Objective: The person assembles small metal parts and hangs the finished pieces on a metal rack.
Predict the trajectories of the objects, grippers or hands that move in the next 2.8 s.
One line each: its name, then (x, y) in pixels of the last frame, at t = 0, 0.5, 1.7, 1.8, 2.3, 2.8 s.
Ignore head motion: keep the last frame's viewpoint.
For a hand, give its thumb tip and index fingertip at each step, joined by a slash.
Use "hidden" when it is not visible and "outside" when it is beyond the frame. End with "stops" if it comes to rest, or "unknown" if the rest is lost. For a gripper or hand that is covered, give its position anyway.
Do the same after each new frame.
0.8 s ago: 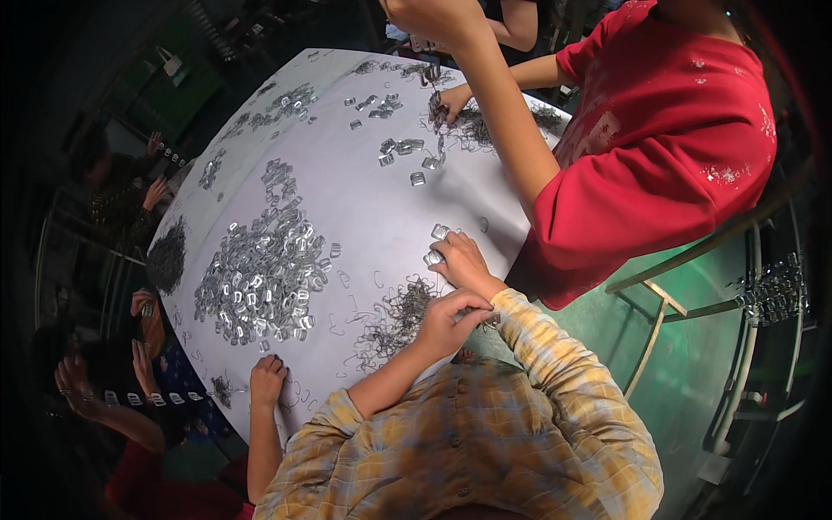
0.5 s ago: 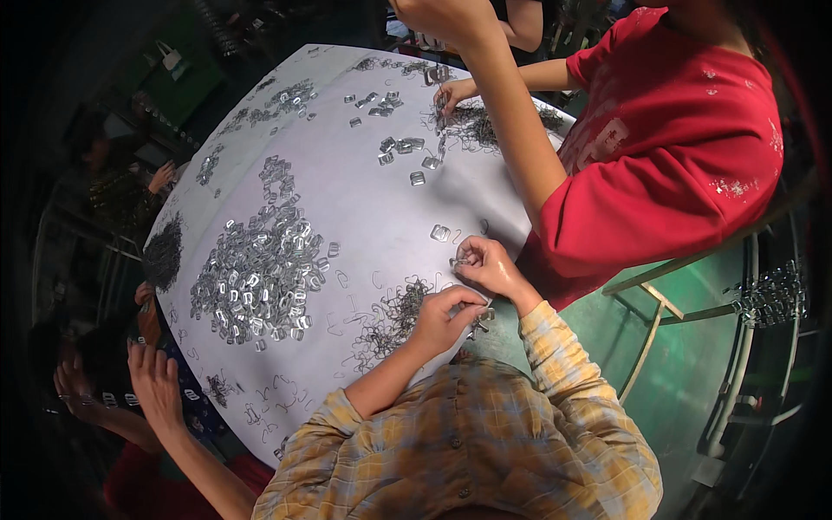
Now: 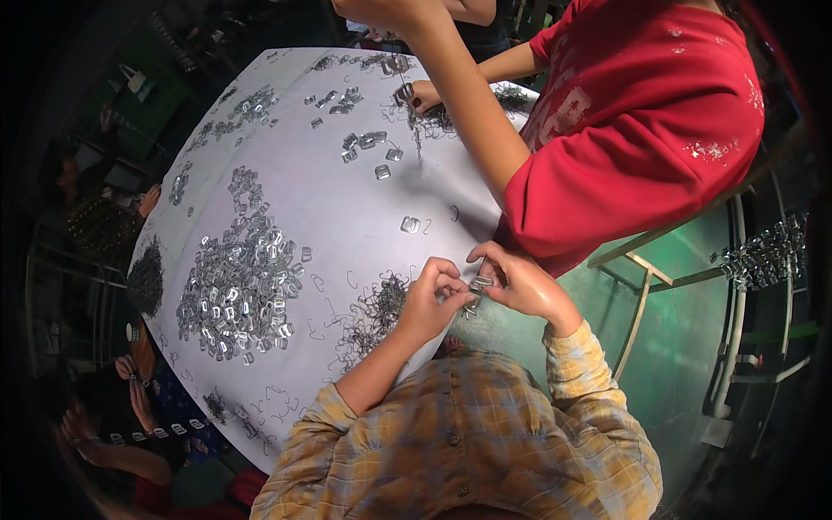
small square metal buckle: (481, 282) (474, 281) (487, 275) (488, 274) (500, 285) (544, 297)
bunch of metal buckles and wire hooks: (469, 305) (468, 304) (477, 290) (476, 291) (487, 300) (525, 315)
left hand: (469, 297)/(454, 276) (464, 288)/(456, 274) (479, 267)/(474, 267) (477, 270)/(472, 270) (487, 276)/(483, 275) (538, 282)/(533, 279)
right hand: (489, 292)/(475, 262) (488, 284)/(487, 262) (491, 280)/(493, 263) (490, 282)/(492, 265) (491, 288)/(497, 276) (540, 301)/(543, 293)

